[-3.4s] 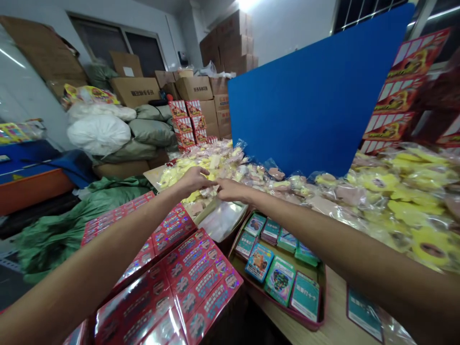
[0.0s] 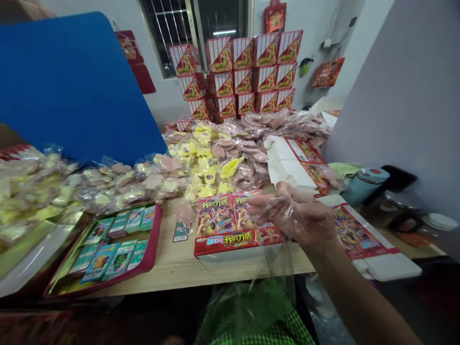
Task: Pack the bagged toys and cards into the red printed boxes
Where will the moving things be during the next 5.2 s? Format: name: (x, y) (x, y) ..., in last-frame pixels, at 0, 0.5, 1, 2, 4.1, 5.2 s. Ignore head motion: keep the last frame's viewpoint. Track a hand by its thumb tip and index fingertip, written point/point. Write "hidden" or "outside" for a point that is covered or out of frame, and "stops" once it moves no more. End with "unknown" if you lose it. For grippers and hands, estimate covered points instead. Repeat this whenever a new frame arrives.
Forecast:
clear plastic wrapping bag: (262, 264) (209, 271) (216, 291) (238, 293) (239, 224) (232, 300)

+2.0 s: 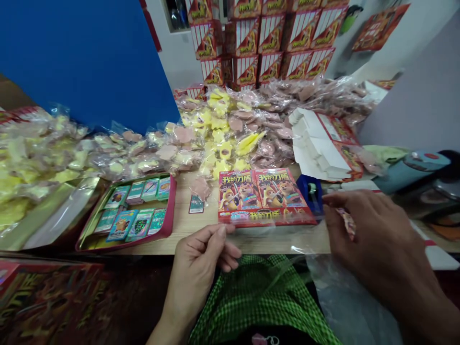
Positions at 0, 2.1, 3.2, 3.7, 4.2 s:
clear plastic wrapping bag: (277, 273) (298, 200) (273, 280) (270, 269) (268, 262)
left hand: (230, 226)/(235, 229) (216, 119)/(205, 126) (223, 217)/(224, 214) (232, 210)/(215, 222) (228, 215)/(212, 226)
right hand: (318, 215)/(316, 217) (387, 202)/(447, 164) (321, 215)/(322, 216) (309, 205)/(316, 214) (307, 206)/(319, 219)

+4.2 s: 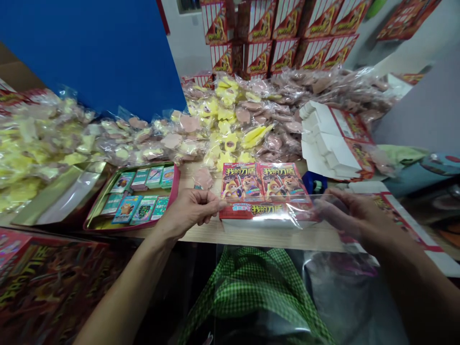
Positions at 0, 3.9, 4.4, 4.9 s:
large red printed display box: (264, 196) (259, 200) (252, 195) (256, 206)
clear plastic wrapping bag: (267, 254) (258, 190) (252, 186) (255, 195)
left hand: (230, 205)/(215, 215) (228, 178)/(225, 178) (221, 144)/(223, 150) (221, 156)/(221, 165)
right hand: (312, 203)/(323, 216) (293, 177)/(294, 180) (271, 146)/(271, 152) (288, 162)/(294, 170)

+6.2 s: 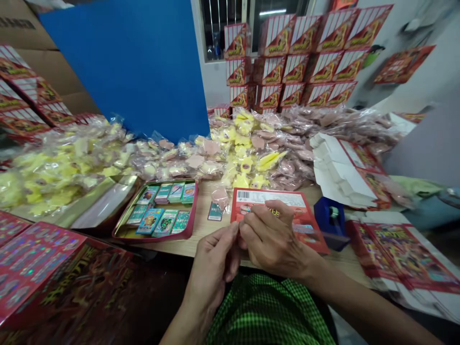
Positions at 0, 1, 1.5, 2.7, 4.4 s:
left hand: (242, 224)/(239, 250) (236, 240)/(236, 246) (236, 239)/(238, 243) (234, 232)/(236, 239) (249, 220)/(231, 196)
right hand: (247, 230)/(243, 236) (251, 242)/(244, 249) (250, 237)/(244, 246) (241, 220)/(237, 224) (428, 282)/(398, 249)

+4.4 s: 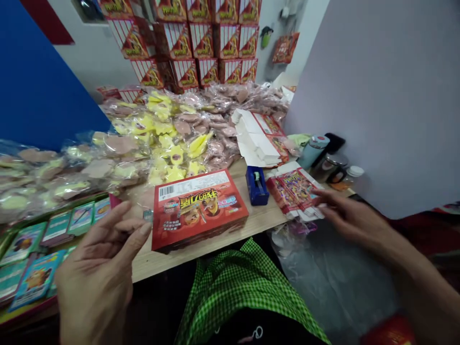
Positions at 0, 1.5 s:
left hand: (156, 224)/(130, 204) (167, 246)/(166, 232)
right hand: (300, 209)/(288, 192) (238, 220)/(233, 205)

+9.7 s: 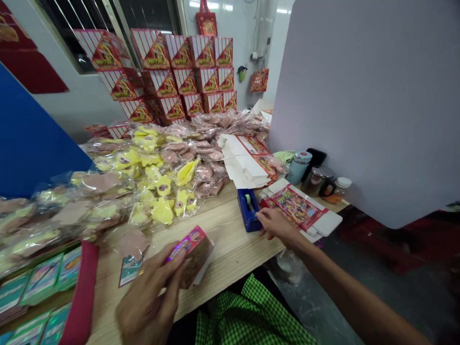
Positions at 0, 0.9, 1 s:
left hand: (173, 271)/(177, 259) (183, 255)/(188, 249) (184, 257)/(188, 251)
right hand: (256, 213)/(256, 218) (265, 223)/(271, 229) (266, 226)/(273, 232)

